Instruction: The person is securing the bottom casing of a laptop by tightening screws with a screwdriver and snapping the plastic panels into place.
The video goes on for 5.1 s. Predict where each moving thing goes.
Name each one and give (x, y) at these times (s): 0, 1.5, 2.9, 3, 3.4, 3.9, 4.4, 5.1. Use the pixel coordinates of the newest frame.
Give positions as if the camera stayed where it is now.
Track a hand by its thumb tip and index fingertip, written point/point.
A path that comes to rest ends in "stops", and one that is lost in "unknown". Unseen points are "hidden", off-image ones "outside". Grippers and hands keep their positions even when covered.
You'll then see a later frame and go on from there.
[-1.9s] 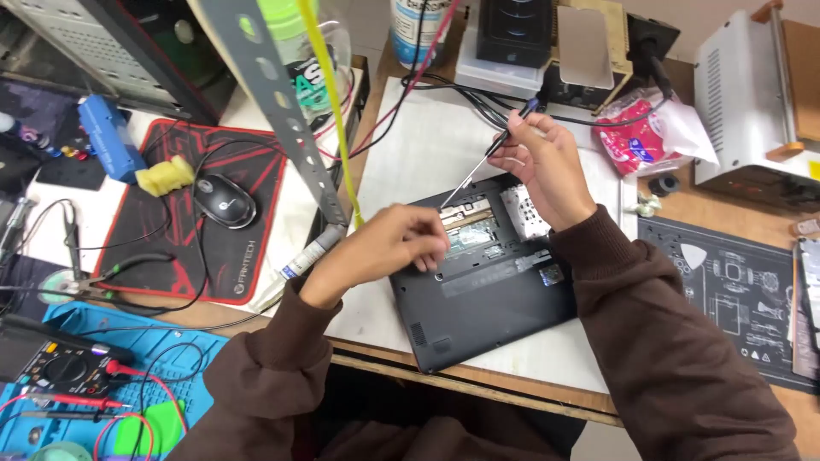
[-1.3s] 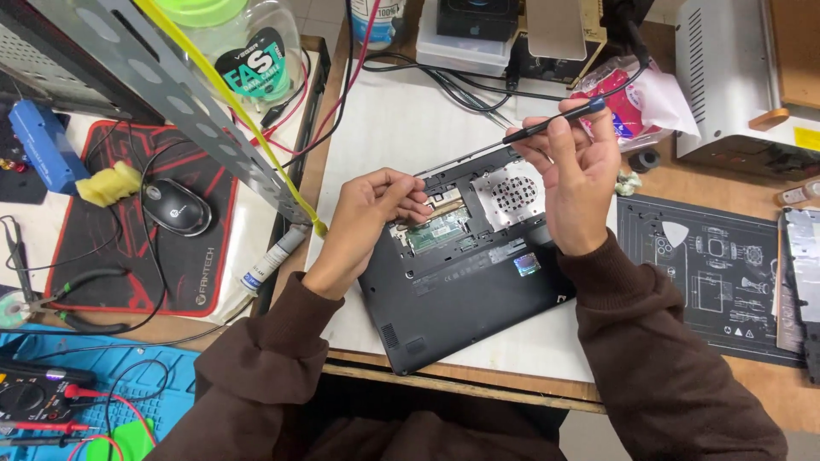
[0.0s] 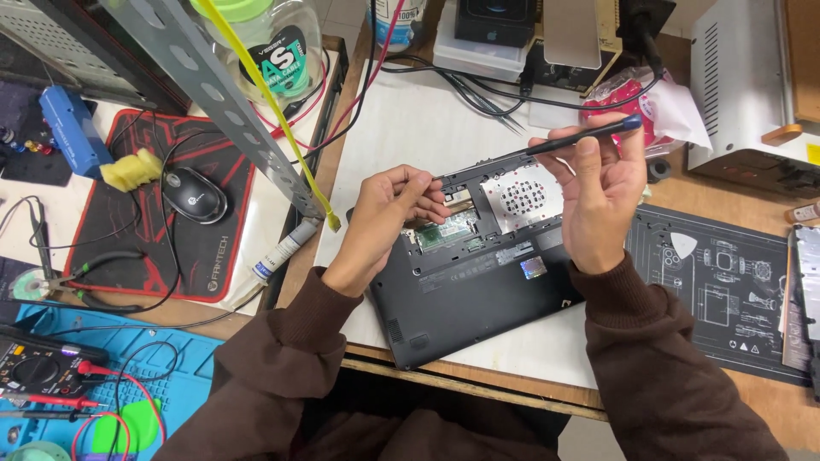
black screwdriver with blue cap: (541, 149) (463, 231) (416, 231) (423, 238) (417, 233) (685, 195) (799, 199) outside
black laptop: (471, 259) (503, 236) stops
left hand: (428, 174)/(441, 187) (421, 284)/(400, 223) (416, 243)/(420, 257) (433, 278)/(426, 239) (430, 267)/(425, 265) (546, 200)/(549, 211) (638, 227)/(649, 225) (661, 224)/(660, 223)
right hand: (589, 136)/(597, 120) (480, 229)/(512, 216) (425, 244)/(433, 228) (417, 259)/(432, 236) (424, 247)/(424, 225) (708, 176)/(726, 144) outside outside

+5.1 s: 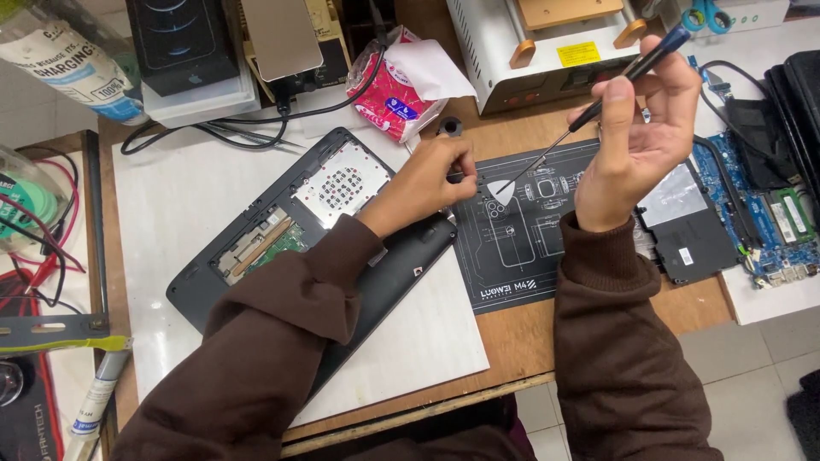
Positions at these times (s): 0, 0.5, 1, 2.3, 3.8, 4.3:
black screwdriver with blue cap: (584, 118) (570, 105) (562, 107) (85, 249) outside (27, 296)
black laptop cover panel: (682, 211) (682, 211) (682, 211) (682, 211) (323, 147) (662, 189)
left hand: (468, 181)/(463, 183) (458, 157)/(451, 146) (455, 156)/(448, 147) (145, 310)/(140, 264) (139, 309)/(138, 273) (142, 313)/(138, 275)
right hand: (621, 79)/(649, 54) (617, 78)/(652, 69) (602, 83)/(635, 71) (121, 215)/(64, 193) (32, 290)/outside (30, 295)/(2, 263)

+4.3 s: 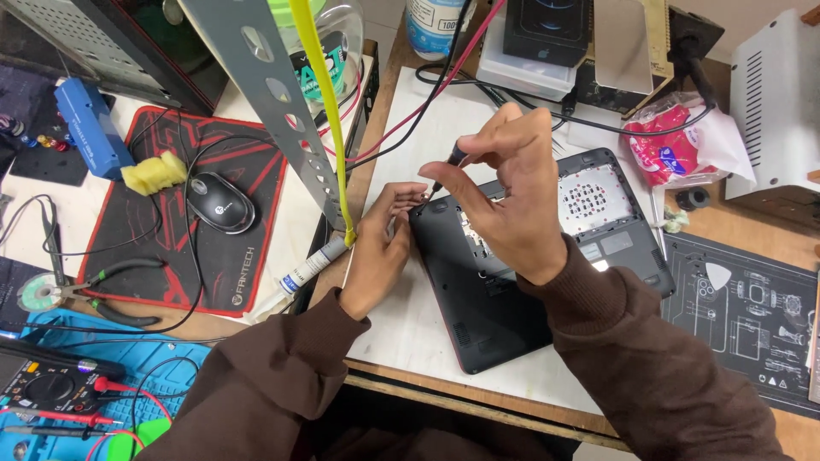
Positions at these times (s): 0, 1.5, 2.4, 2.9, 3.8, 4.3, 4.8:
black screwdriver with blue cap: (445, 174) (649, 224) outside (819, 296) (764, 237) (545, 186) (441, 200)
black laptop cover panel: (470, 165) (470, 165) (470, 165) outside (796, 293) (595, 212) (519, 197)
left hand: (398, 221)/(425, 190) (612, 245)/(608, 249) outside/(819, 398) outside (812, 253)/(769, 252) (582, 202)/(585, 195) (492, 214)/(483, 178)
right hand: (428, 173)/(472, 142) (679, 176)/(742, 184) outside outside outside (779, 263)/(786, 263) (639, 230)/(643, 211)

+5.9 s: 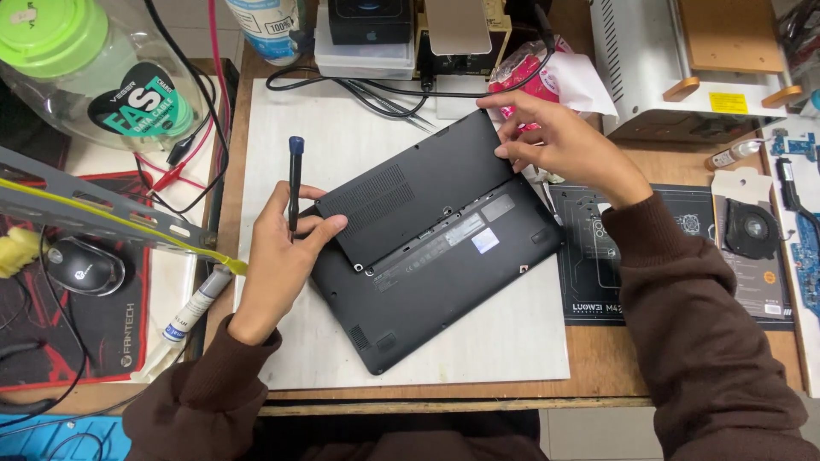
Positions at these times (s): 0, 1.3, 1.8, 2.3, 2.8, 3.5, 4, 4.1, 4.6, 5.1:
black screwdriver with blue cap: (292, 218) (315, 210) (327, 237) (344, 243) (344, 259) (345, 266) (344, 267) (345, 262) (344, 267) (351, 247)
black laptop: (423, 243) (417, 270) stops
black laptop cover panel: (414, 190) (428, 221) (425, 222) (427, 218) (419, 222) (422, 228) stops
left hand: (342, 218)/(323, 200) (339, 211)/(336, 195) (364, 267)/(336, 202) (383, 262)/(333, 195) (389, 262)/(331, 203) (386, 269)/(331, 215) (383, 264)/(331, 217) (383, 261)/(331, 217) (367, 269)/(332, 216) (354, 245)/(335, 228)
right hand: (502, 155)/(483, 100) (518, 233)/(513, 157) (515, 233)/(516, 168) (494, 245)/(515, 172) (463, 249)/(473, 180) (473, 251)/(467, 185) (475, 252)/(477, 192) (476, 252)/(477, 192) (481, 255)/(490, 192) (491, 257)/(515, 216)

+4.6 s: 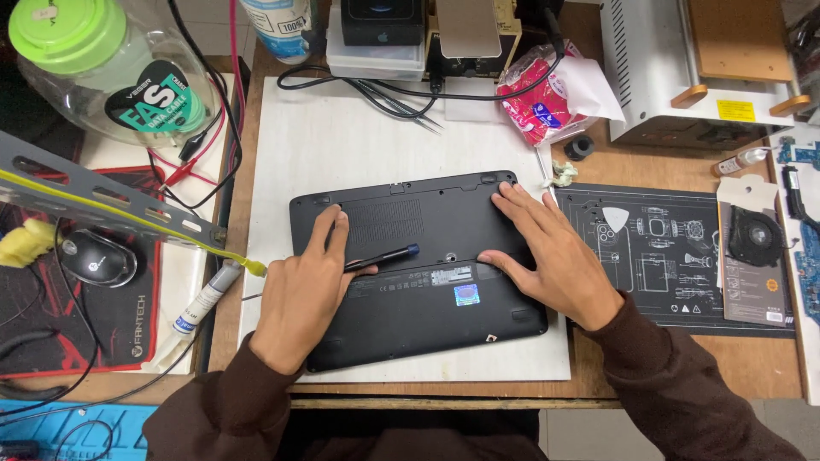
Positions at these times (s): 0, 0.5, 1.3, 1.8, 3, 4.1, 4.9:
black screwdriver with blue cap: (348, 266) (356, 247) (488, 226) (481, 228) (494, 212) (414, 244) (332, 247)
left hand: (371, 269)/(338, 216) (359, 245)/(341, 227) (490, 204)/(515, 205) (480, 210)/(501, 203) (479, 203)/(508, 193) (383, 252)/(408, 206) (306, 248)/(343, 228)
right hand: (484, 258)/(494, 196) (494, 260)/(519, 220) (490, 262)/(518, 227) (487, 262)/(516, 220) (473, 250)/(511, 208) (447, 237)/(435, 202) (378, 268)/(362, 252)

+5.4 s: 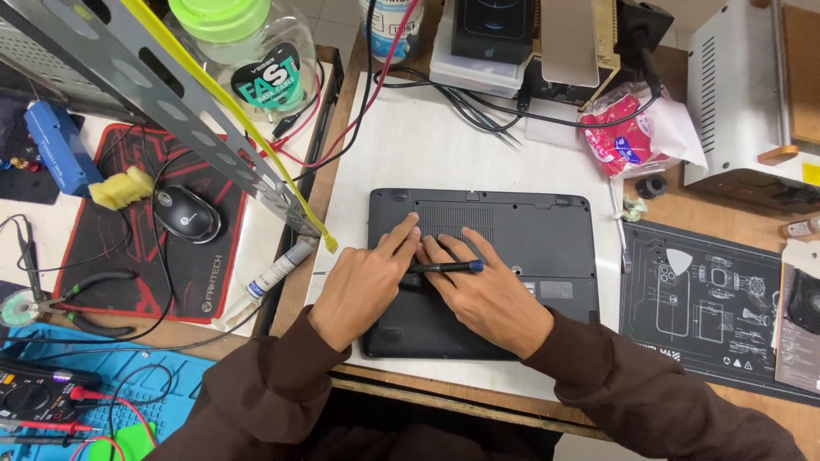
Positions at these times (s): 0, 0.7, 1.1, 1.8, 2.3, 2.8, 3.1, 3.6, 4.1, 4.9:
black screwdriver with blue cap: (413, 269) (431, 295) (436, 317) (583, 266) outside outside outside outside (811, 233) (813, 230)
left hand: (390, 253)/(417, 241) (396, 282)/(446, 260) (417, 289)/(439, 269) (553, 269)/(583, 247) (626, 240)/(632, 235) (597, 215)/(624, 226) (638, 233)/(644, 232) (641, 235)/(649, 230) (672, 229)/(678, 215) (682, 221)/(685, 215)
right hand: (443, 283)/(425, 267) (499, 301)/(484, 262) (505, 306)/(481, 269) (604, 263)/(596, 245) outside outside outside outside outside outside

